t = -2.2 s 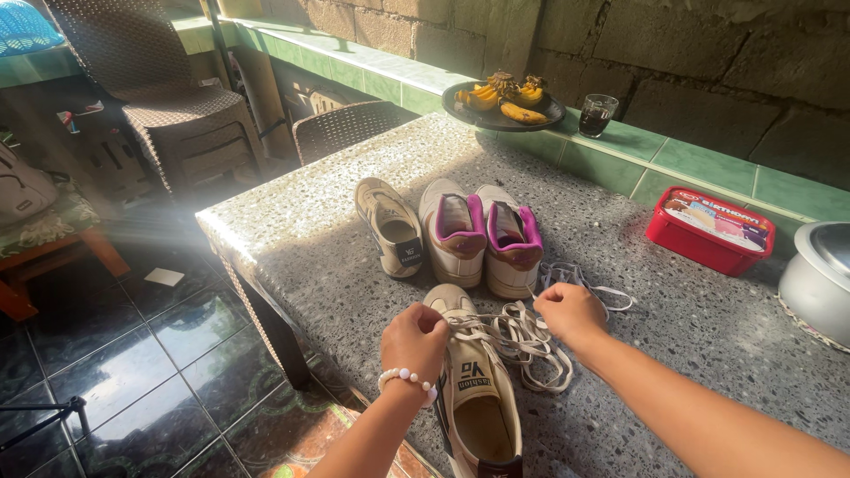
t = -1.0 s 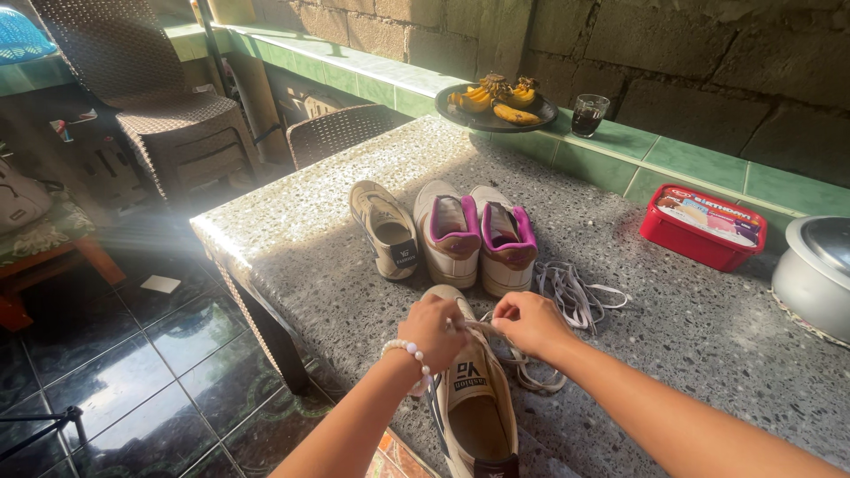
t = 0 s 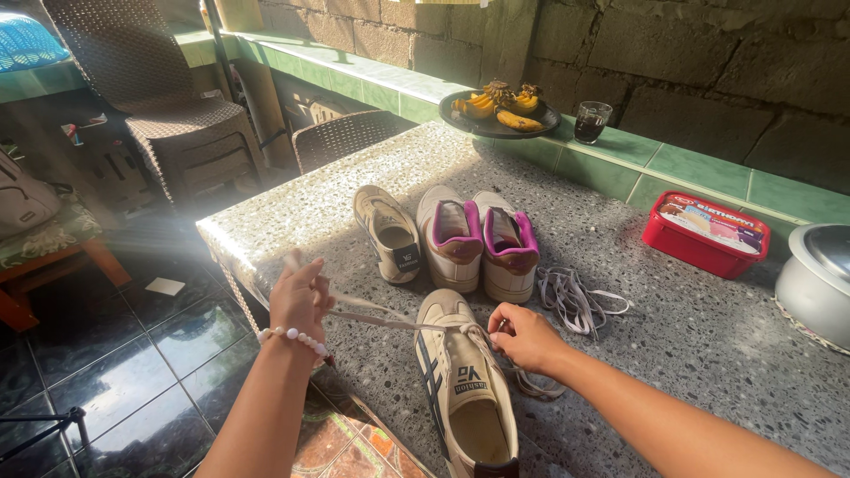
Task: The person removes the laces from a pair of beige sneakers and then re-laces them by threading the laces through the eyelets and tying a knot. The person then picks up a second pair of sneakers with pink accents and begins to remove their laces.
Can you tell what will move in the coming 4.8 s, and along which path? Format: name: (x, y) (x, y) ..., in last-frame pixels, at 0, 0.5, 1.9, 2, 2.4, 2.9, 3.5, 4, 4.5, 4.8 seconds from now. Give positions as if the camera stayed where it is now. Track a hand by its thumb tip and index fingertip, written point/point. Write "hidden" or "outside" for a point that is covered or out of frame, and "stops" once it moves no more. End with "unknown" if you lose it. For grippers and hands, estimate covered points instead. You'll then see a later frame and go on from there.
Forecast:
cream flat shoelace: (422, 325) (480, 330) (505, 318) (499, 312) (491, 309) (490, 323) (453, 330) (475, 331) stops
left hand: (319, 261)/(307, 252) (377, 319)/(366, 341) (434, 251)/(429, 264) (403, 250)/(399, 263) (430, 265)/(433, 245) (456, 292)/(441, 313) (440, 298)/(413, 330) (469, 329)/(474, 324) (462, 320)/(466, 320) (469, 320)/(472, 321)
right hand: (493, 337)/(494, 333) (526, 324)/(524, 318) (516, 336)/(526, 334) (524, 327)/(529, 329) (495, 305)/(492, 303) (483, 311)/(478, 303) (474, 350)/(488, 331) (486, 342)/(485, 335) stops

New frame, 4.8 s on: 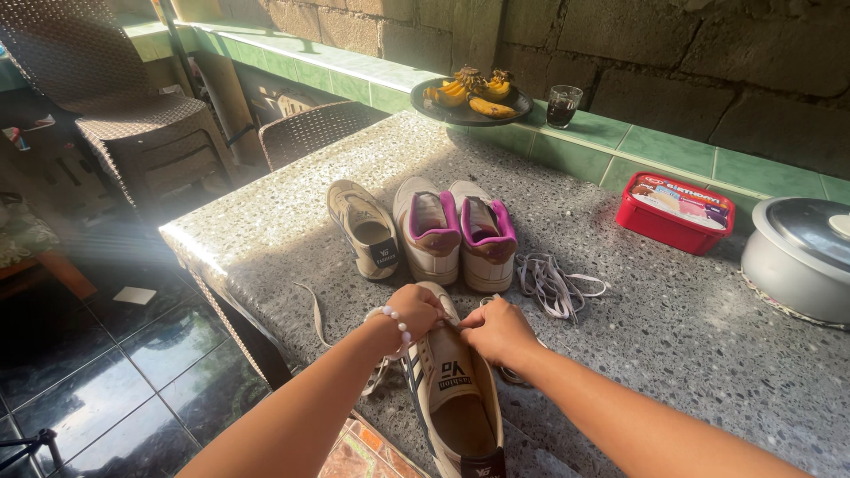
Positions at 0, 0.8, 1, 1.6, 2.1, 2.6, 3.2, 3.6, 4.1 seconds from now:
cream flat shoelace: (446, 320) (426, 325) (442, 325) (419, 333) (408, 334) (439, 323) (415, 321) (407, 342) (439, 330)
left hand: (442, 314)/(445, 315) (413, 300)/(423, 292) (432, 316)/(437, 310) (421, 294)/(425, 294) (375, 344)/(382, 322) (429, 316)/(432, 314) (430, 260)/(431, 266) (389, 327)/(392, 329) (434, 328)/(428, 321)
right hand: (464, 336)/(462, 327) (464, 333)/(463, 329) (457, 334)/(465, 327) (460, 338)/(465, 334) (455, 334)/(462, 332) (458, 309)/(452, 327) (447, 342)/(459, 332) stops

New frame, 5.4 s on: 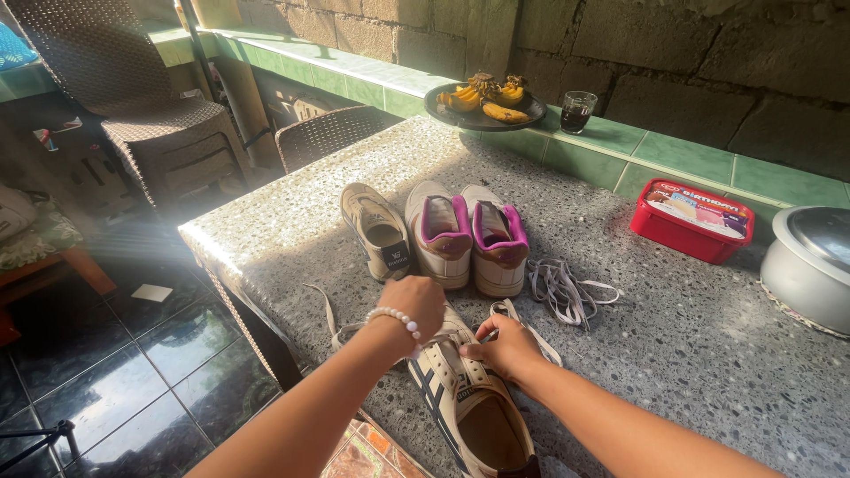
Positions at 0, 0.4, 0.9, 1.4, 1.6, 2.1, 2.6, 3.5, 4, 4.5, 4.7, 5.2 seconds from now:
cream flat shoelace: (446, 335) (455, 340) (445, 338) (445, 335) (453, 338) (439, 324) (407, 343) (451, 325) (468, 330) (459, 335) (455, 327) (474, 332)
left hand: (437, 317)/(430, 315) (455, 325)/(452, 325) (443, 314)/(438, 316) (430, 336)/(423, 334) (438, 324)/(433, 329) (438, 306)/(443, 306) (363, 323)/(368, 315) (425, 288)/(425, 295) (380, 270)/(392, 281) (442, 307)/(439, 320) (450, 320)/(447, 324) (431, 321)/(438, 316)
right hand: (461, 354)/(479, 342) (462, 354)/(482, 340) (461, 355)/(480, 343) (459, 356)/(477, 343) (460, 353)/(479, 342) (463, 354)/(479, 341) (461, 351)/(476, 339) (457, 319)/(460, 303) (514, 342)/(509, 318) (459, 321)/(457, 322) (467, 332)/(452, 283) (491, 323)/(491, 319)

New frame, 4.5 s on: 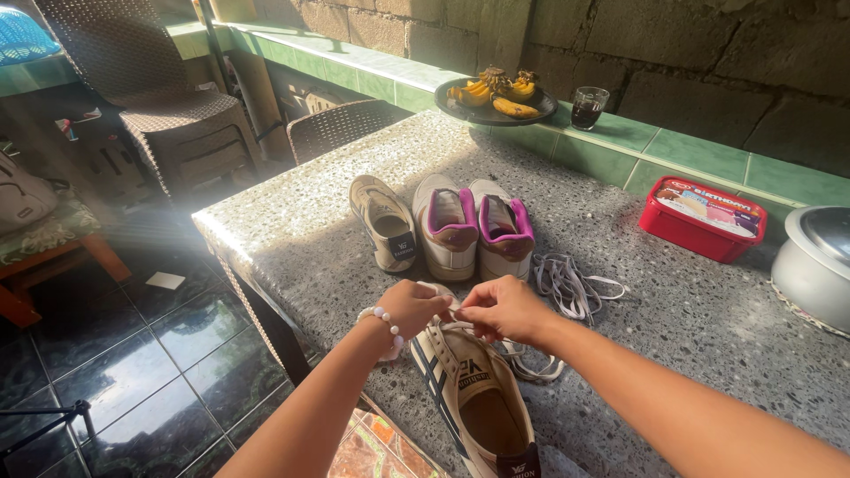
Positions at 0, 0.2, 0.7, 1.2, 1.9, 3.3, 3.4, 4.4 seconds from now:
cream flat shoelace: (462, 327) (458, 318) (478, 324) (437, 324) (427, 324) (443, 329) stops
left hand: (446, 299)/(442, 312) (453, 311)/(450, 316) (434, 313)/(441, 308) (425, 324)/(423, 324) (398, 285)/(399, 293) (412, 333)/(397, 333) (410, 333)/(393, 333) (415, 267)/(419, 282)
right hand: (462, 312)/(461, 314) (470, 323)/(456, 275) (494, 315)/(494, 312) (453, 342)/(452, 331) (454, 348)/(462, 327) (457, 343)/(469, 324) stops

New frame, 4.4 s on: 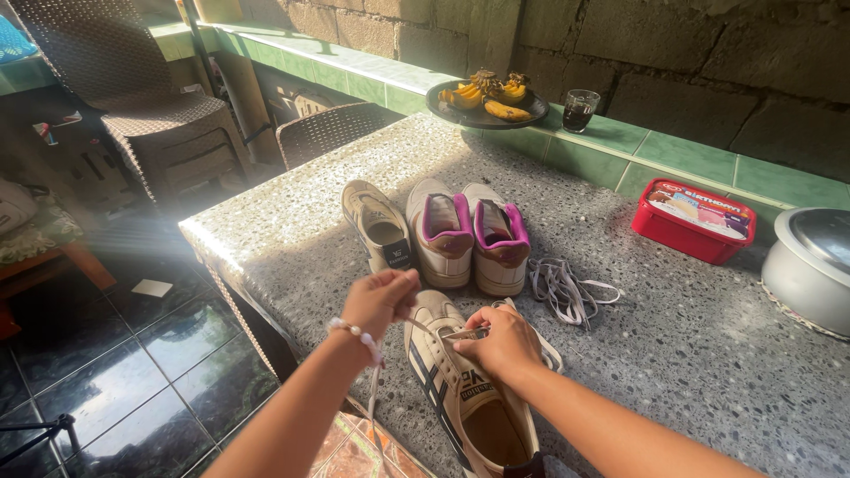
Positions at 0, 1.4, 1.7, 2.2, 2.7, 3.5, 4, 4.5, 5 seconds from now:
cream flat shoelace: (436, 332) (433, 328) (434, 334) (456, 326) (444, 327) (447, 325) (439, 327) (438, 315) (489, 299)
left hand: (412, 273)/(417, 288) (399, 271)/(393, 294) (404, 344)/(394, 346) (448, 305)/(452, 314) (438, 298)/(426, 311) (429, 339)/(418, 335) (415, 314)/(417, 316) (437, 313)/(429, 327) (371, 272)/(361, 296)
right hand: (457, 348)/(471, 332) (464, 340)/(471, 326) (468, 339)/(475, 334) (468, 342)/(479, 336) (469, 339)/(479, 334) (472, 332)/(476, 331) (466, 338)/(473, 337) (434, 321)/(428, 307) (548, 295)/(544, 297)

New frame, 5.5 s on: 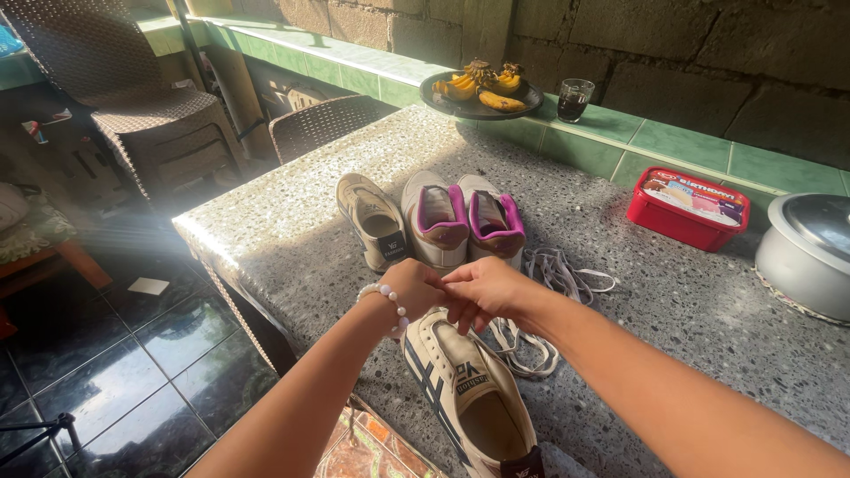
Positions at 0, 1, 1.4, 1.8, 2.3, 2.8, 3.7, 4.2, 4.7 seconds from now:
cream flat shoelace: (510, 337) (505, 327) (503, 340) (488, 294) (503, 340) (484, 289) (486, 327) (442, 293) (449, 294)
left hand: (447, 302)/(442, 296) (401, 276)/(402, 294) (447, 287)/(441, 304) (375, 270)/(371, 297) (440, 291)/(435, 300) (396, 273)/(393, 298) (420, 282)/(433, 284) (426, 279)/(442, 277) (436, 268)/(444, 279)
right hand: (449, 287)/(438, 290) (499, 272)/(496, 259) (447, 295)/(440, 309) (531, 252)/(524, 258) (439, 299)/(428, 295) (516, 256)/(506, 260) (446, 264)/(444, 246) (438, 288)/(442, 289) (440, 283)/(442, 282)

